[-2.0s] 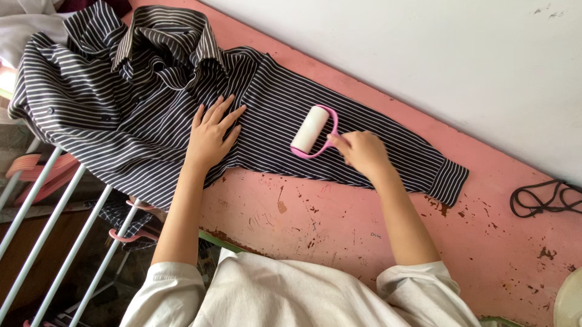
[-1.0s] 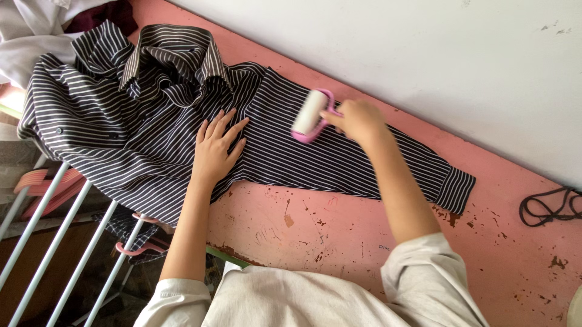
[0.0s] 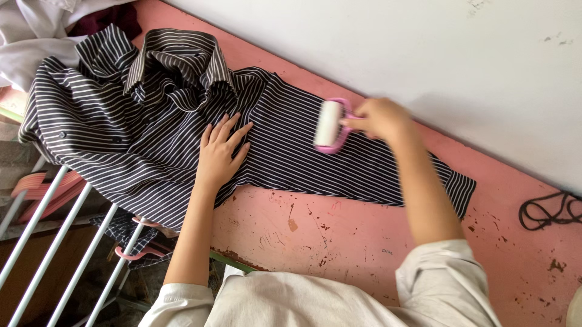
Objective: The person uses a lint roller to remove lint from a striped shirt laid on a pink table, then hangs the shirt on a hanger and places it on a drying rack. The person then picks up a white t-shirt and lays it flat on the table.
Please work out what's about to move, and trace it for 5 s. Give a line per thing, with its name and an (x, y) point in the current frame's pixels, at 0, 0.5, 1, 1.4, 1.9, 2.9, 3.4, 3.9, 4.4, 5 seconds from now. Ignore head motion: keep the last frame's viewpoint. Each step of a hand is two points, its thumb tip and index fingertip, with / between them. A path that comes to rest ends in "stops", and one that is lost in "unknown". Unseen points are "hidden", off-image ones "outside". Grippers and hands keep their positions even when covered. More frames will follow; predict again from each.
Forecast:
pink lint roller: (334, 125) (375, 136) (401, 162) (423, 175) (445, 192) (315, 161) (361, 186) (354, 135) (359, 135) (370, 189)
left hand: (248, 144)/(251, 123) (248, 143)/(250, 122) (250, 144)/(253, 125) (249, 144)/(251, 124) (249, 145)/(251, 125) (246, 142)/(249, 123) (237, 136)/(240, 115) stops
right hand: (343, 124)/(359, 130) (384, 135)/(401, 140) (415, 168)/(424, 178) (434, 176)/(450, 183) (459, 197)/(481, 209) (325, 166)/(334, 178) (362, 212)/(372, 191) (346, 151)/(356, 135) (353, 148)/(360, 135) (371, 206)/(376, 192)

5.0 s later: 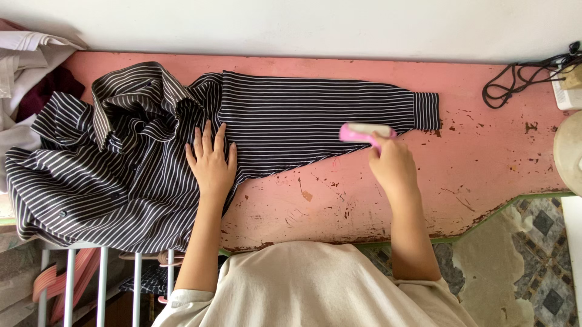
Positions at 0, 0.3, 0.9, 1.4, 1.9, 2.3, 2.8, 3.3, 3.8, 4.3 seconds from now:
pink lint roller: (368, 135) (396, 88) (400, 146) (289, 128) (339, 117) (372, 118) (295, 139) (376, 125) (331, 127) (344, 135)
black striped shirt: (155, 171) (155, 171) (166, 174) (211, 165) (252, 161) (269, 163) (278, 165) (343, 150) (362, 152) (374, 156)
left hand: (232, 145)/(222, 124) (231, 146)/(220, 125) (167, 201)/(132, 199) (268, 176)/(256, 171) (288, 199)/(288, 175) (236, 213)/(198, 170) (275, 178)/(244, 157) (220, 190)/(189, 171) (199, 168)/(201, 170) (209, 173)/(173, 156)
right hand: (376, 149)/(374, 136) (394, 102)/(401, 88) (406, 163)/(411, 145) (300, 156)/(290, 149) (325, 157)/(337, 135) (370, 147)/(366, 132) (288, 179)/(297, 156) (370, 159)/(374, 141) (314, 163)/(327, 148) (331, 167)/(343, 150)

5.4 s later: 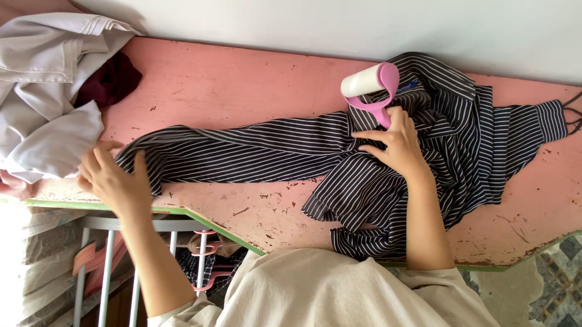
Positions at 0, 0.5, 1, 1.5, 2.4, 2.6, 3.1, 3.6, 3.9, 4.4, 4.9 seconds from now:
pink lint roller: (371, 90) (403, 17) (328, 107) (380, 105) (421, 55) (381, 106) (328, 140) (202, 129) (257, 126) (212, 133) (345, 136)
black striped shirt: (387, 163) (367, 143) (383, 145) (410, 156) (408, 155) (410, 162) (433, 149) stops
left hand: (138, 153)/(116, 153) (285, 165)/(278, 136) (291, 170)/(285, 134) (290, 179)/(277, 144) (169, 137)/(149, 113) (166, 135)/(148, 112) (159, 128)/(128, 133) (135, 131)/(144, 126) (163, 132)/(137, 116) (169, 137)/(136, 118) (172, 138)/(140, 119)
right hand: (362, 147)/(358, 134) (370, 65)/(374, 64) (335, 146)/(327, 134) (366, 141)/(378, 121) (421, 95)/(443, 73) (398, 129)/(403, 104) (337, 143)/(356, 145) (210, 128)/(233, 128) (257, 125)/(280, 116) (222, 137)/(240, 138) (350, 137)/(364, 131)

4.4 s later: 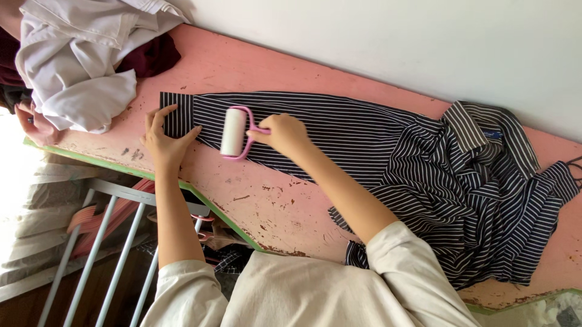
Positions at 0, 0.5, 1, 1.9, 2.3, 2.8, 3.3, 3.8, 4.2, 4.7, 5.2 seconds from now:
pink lint roller: (239, 133) (362, 156) (325, 157) (390, 107) (381, 138) (387, 110) (400, 94) (372, 157) (381, 131) (370, 165) (266, 135)
left hand: (200, 131)/(175, 108) (201, 132)/(178, 110) (201, 130)/(176, 107) (337, 139)/(339, 114) (337, 137)/(339, 112) (336, 137)/(338, 112) (337, 138)/(338, 113) (333, 138)/(336, 114) (314, 139)/(312, 112) (197, 126)/(185, 103) (195, 123)/(177, 104)
right hand: (247, 137)/(263, 142) (367, 157)/(381, 155) (334, 159)/(350, 166) (378, 128)/(399, 112) (379, 149)/(390, 142) (379, 123)/(396, 115) (388, 109)/(409, 100) (368, 173)/(384, 159) (368, 157)/(390, 135) (401, 180)/(381, 162) (303, 143)/(273, 130)

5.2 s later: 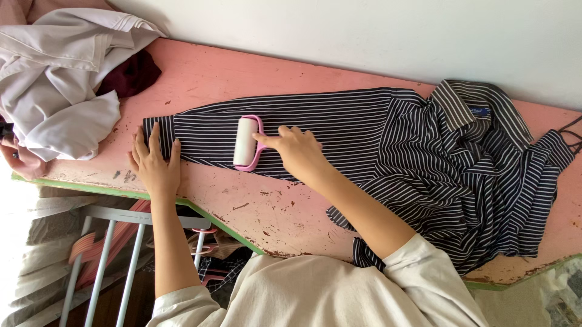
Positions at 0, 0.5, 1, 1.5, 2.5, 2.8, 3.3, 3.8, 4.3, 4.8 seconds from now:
pink lint roller: (250, 143) (248, 145) (227, 144) (208, 129) (307, 118) (221, 120) (296, 115) (340, 108) (367, 124) (285, 129)
left hand: (178, 141)/(156, 125) (172, 141)/(157, 124) (183, 144)/(153, 126) (168, 143)/(164, 128) (169, 144)/(158, 126) (169, 143)/(160, 126) (167, 143)/(157, 125) (166, 141)/(158, 123) stops
right hand: (289, 145)/(256, 137) (281, 147)/(253, 140) (265, 148)/(234, 140) (243, 128)/(213, 120) (346, 114)/(313, 109) (261, 119)/(228, 111) (339, 114)/(308, 112) (381, 116)/(351, 101) (403, 130)/(374, 112) (321, 128)/(292, 126)

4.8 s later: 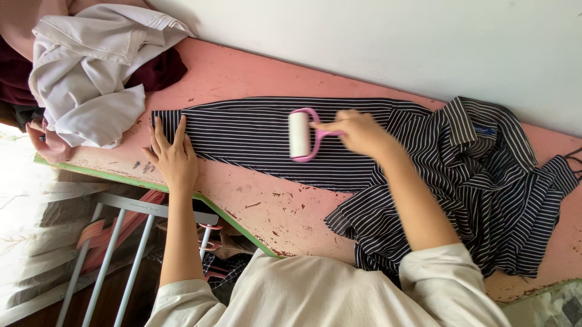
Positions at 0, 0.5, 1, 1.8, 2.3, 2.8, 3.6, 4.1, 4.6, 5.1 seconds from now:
pink lint roller: (305, 134) (210, 142) (307, 143) (360, 155) (281, 126) (275, 136) (293, 152) (312, 100) (309, 155) (342, 123)
right hand: (339, 137)/(311, 132) (250, 145)/(216, 138) (341, 139)/(310, 136) (399, 164)/(367, 151) (290, 150)/(284, 129) (274, 157)/(278, 145) (290, 170)/(296, 163) (307, 123)/(316, 105) (321, 166)/(320, 160) (337, 139)/(345, 125)

